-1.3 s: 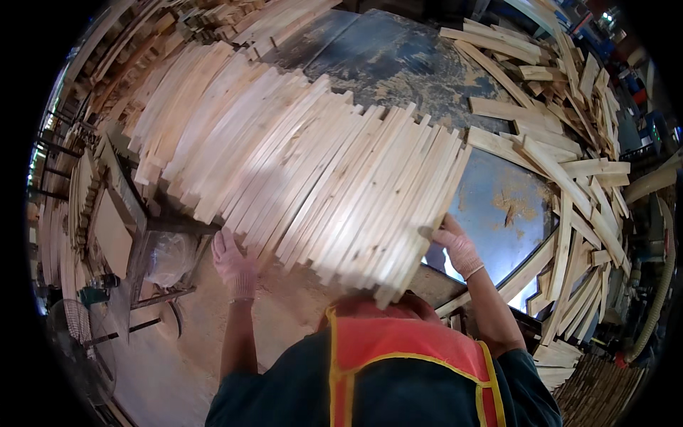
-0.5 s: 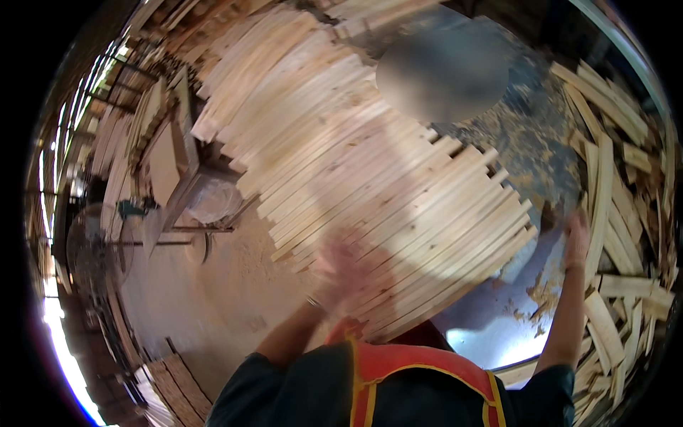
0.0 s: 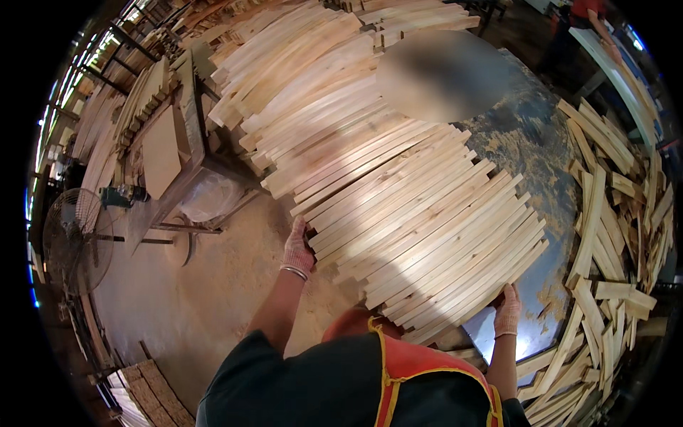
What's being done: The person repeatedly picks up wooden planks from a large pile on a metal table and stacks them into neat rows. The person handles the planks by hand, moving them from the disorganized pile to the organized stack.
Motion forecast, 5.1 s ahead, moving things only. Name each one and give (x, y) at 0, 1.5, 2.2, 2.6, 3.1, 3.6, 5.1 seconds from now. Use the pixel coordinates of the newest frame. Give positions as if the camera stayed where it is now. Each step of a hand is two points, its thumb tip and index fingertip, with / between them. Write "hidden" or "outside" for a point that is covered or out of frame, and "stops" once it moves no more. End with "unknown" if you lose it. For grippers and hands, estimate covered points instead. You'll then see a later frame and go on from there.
wide batch of wooden slats: (427, 230) (426, 226) (420, 228) (470, 226) (494, 170) (503, 97) (515, 91)
left hand: (300, 218)/(308, 220) (313, 190)/(305, 161) (279, 175)/(276, 179) (368, 247)/(359, 240) (436, 141)/(412, 141) (458, 51)/(448, 46) (421, 60)/(418, 62)
right hand: (510, 284)/(508, 277) (480, 282)/(504, 278) (459, 297)/(480, 287) (541, 276)/(542, 264) (552, 231)/(554, 227) (564, 147)/(569, 145) (533, 226)/(538, 221)

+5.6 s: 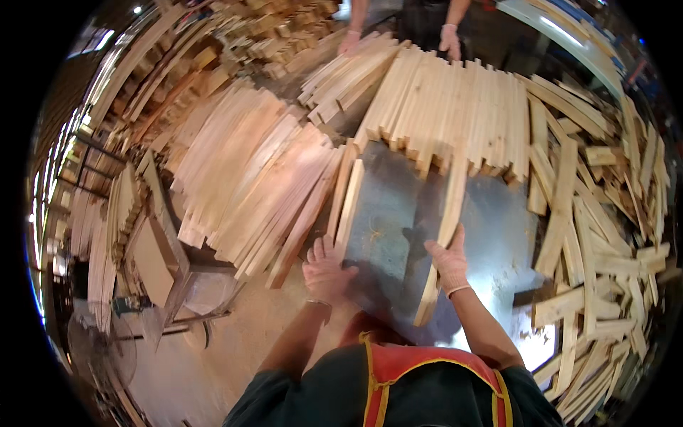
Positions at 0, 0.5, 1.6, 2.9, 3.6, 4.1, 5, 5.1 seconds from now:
small batch of pale slats: hidden hidden (491, 122) (491, 122) (498, 127) (408, 97) (342, 65) (342, 65)
pale wooden plank: (448, 230) (489, 282) (506, 235) (322, 210) hidden hidden hidden hidden
pale wooden plank: hidden hidden hidden (516, 182) (533, 142) hidden hidden hidden
left hand: (348, 264)/(325, 235) (299, 248)/(283, 220) (454, 287)/(460, 247) (365, 263)/(367, 229) (460, 153)/(445, 140) (355, 100)/(356, 91) (366, 177)/(375, 153) (366, 199)/(375, 173)
right hand: (427, 241)/(459, 224) (467, 289)/(500, 279) (551, 244)/(566, 227) (512, 197)/(526, 169) (530, 152)/(540, 155) (422, 108)/(437, 116) (529, 239)/(540, 213) (524, 240)/(534, 213)

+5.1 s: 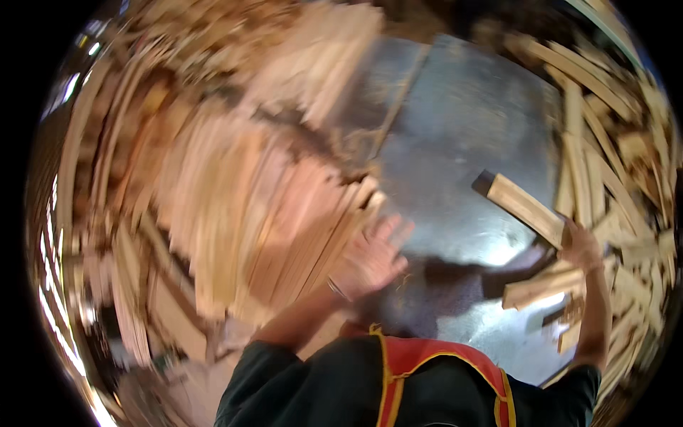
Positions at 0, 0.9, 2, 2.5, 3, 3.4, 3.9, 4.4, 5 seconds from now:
bundle of curved slats: hidden (214, 247) (235, 241) (256, 233) (213, 197) (200, 200) stops
batch of pinkish slats: hidden (288, 267) (288, 267) (288, 267) (288, 267) (316, 262) (308, 254) (338, 246) (417, 175)
left hand: (392, 253)/(397, 219) (276, 308)/(256, 291) (211, 268)/(201, 257) (229, 259)/(229, 245) (190, 225)/(174, 210) (239, 319)/(247, 315) (259, 323)/(272, 316) (287, 281)/(292, 270) (368, 208)/(352, 185)
right hand: (559, 248)/(568, 215) (363, 288)/(375, 268) (247, 253)/(267, 228) (223, 242)/(245, 217) (197, 257)/(205, 235) (338, 304)/(372, 286) (345, 294)/(358, 264) (391, 283)/(406, 254) (460, 219)/(472, 193)

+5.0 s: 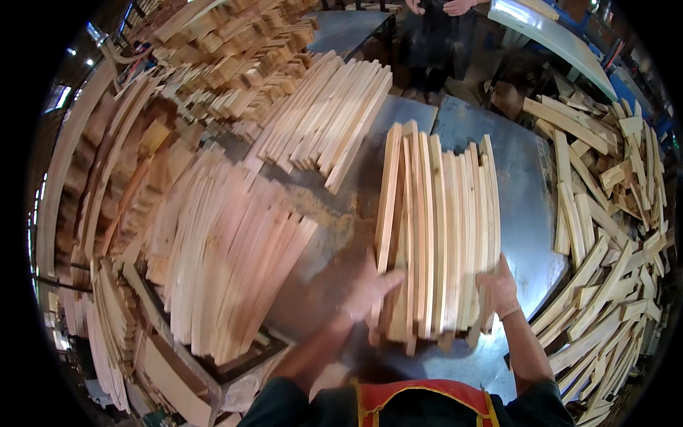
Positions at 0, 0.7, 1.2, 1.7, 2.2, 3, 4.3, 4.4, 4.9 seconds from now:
batch of pinkish slats: (438, 235) (420, 123) (410, 118) (410, 118) (410, 118) (410, 118) (410, 118) (410, 118) hidden
pair of wooden planks: hidden hidden (551, 312) (508, 321) (346, 296) (282, 293) (287, 300) stops
tan wooden plank: hidden hidden hidden hidden hidden hidden (562, 332) (557, 329) (527, 344)
pale wooden plank: hidden hidden hidden hidden hidden hidden (585, 367) (585, 367) (559, 353)
left hand: (403, 271)/(380, 248) (362, 169)/(352, 151) (445, 360)/(450, 327) (470, 372)/(468, 338) (333, 361)/(328, 341) (264, 358)/(258, 334) (435, 353)/(441, 319) (465, 360)/(472, 322) (453, 364)/(460, 333)
right hand: (483, 274)/(490, 250) (509, 248)/(521, 235) (563, 285)/(589, 282) (489, 356)/(506, 327) (338, 333)/(347, 323) (290, 306)/(296, 299) (551, 324)/(554, 319) (535, 331)/(540, 319) (528, 368)/(554, 362)

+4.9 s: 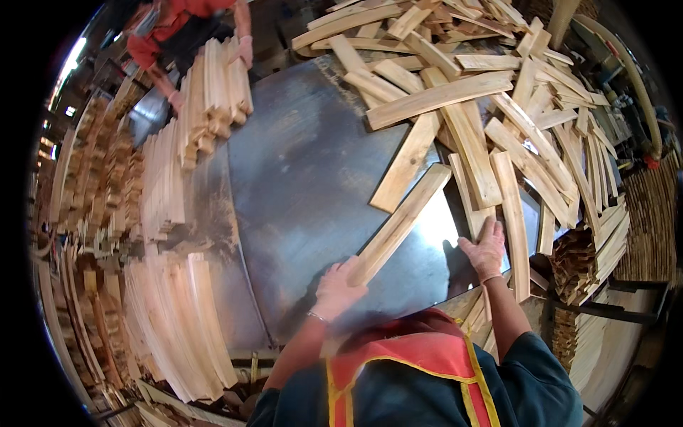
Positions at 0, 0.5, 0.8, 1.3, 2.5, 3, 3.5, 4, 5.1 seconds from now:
tan wooden plank: (397, 227) (268, 298) (213, 315) (209, 317) hidden hidden hidden hidden hidden
pale wooden plank: (473, 208) (364, 277) (312, 268) (334, 239) (211, 317) hidden hidden hidden hidden
pinkish wooden plank: (512, 224) (512, 224) (512, 224) (501, 221) (273, 262) (212, 298) (215, 304) hidden hidden
pair of tan planks: hidden hidden (389, 162) (389, 162) (389, 162) (391, 143) (355, 190) (367, 212) (386, 204)
left hand: (362, 289)/(349, 260) (298, 347)/(295, 336) (234, 359)/(216, 348) (328, 292)/(306, 259) (291, 289)/(286, 285) (233, 320)/(205, 311) (329, 280)/(311, 264) (330, 306)/(303, 274) (367, 268)/(346, 255)
right hand: (463, 242)/(490, 217) (365, 247)/(390, 220) (330, 279)/(342, 251) (494, 241)/(512, 224) (303, 323)/(300, 298) (379, 139)/(389, 149) (342, 247)/(342, 251) (332, 273)/(335, 260) (493, 174)/(496, 141)

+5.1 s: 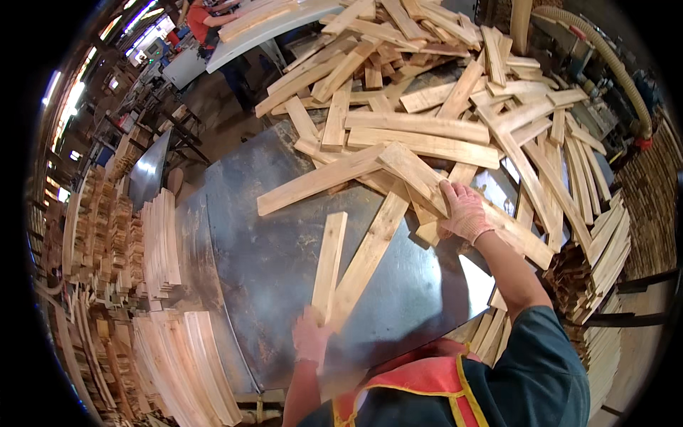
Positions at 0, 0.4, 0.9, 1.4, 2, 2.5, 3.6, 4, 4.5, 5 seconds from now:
pair of tan planks: (328, 272) (282, 336) (242, 352) (212, 358) hidden hidden hidden hidden hidden hidden
pale wooden plank: (432, 190) (347, 282) hidden hidden hidden hidden hidden hidden hidden hidden
long knotty plank: (368, 256) (368, 256) (373, 255) (380, 273) stops
short wooden plank: hidden hidden (541, 126) (494, 135) (283, 277) (229, 349) (226, 363) (226, 363) hidden hidden
long pale plank: hidden hidden hidden (378, 216) (378, 216) (378, 216) (324, 279) (276, 328) (225, 363) (228, 367)
long tan plank: hidden hidden hidden hidden (384, 179) (391, 197) (363, 249) hidden hidden hidden
yellowish wooden plank: hidden hidden hidden hidden hidden hidden hidden (369, 230) (371, 229) (270, 304)
broad curved plank: (322, 178) (322, 178) (322, 178) (322, 178) (322, 178) (322, 178) (322, 178) (322, 178) (322, 178) (257, 223)
left hand: (332, 324)/(313, 314) (310, 365)/(312, 357) (265, 378)/(247, 370) (306, 315)/(286, 295) (286, 345)/(271, 324) (252, 386)/(236, 375) (335, 334)/(331, 310) (297, 363)/(294, 355) (261, 371)/(235, 361) (295, 320)/(295, 312)
right hand: (447, 218)/(446, 183) (333, 297)/(356, 258) (336, 305)/(348, 276) (455, 155)/(467, 138) (415, 233)/(417, 203) (446, 233)/(464, 222) (367, 256)/(366, 243) (350, 312)/(349, 288) (393, 257)/(397, 242) (311, 237)/(304, 210)

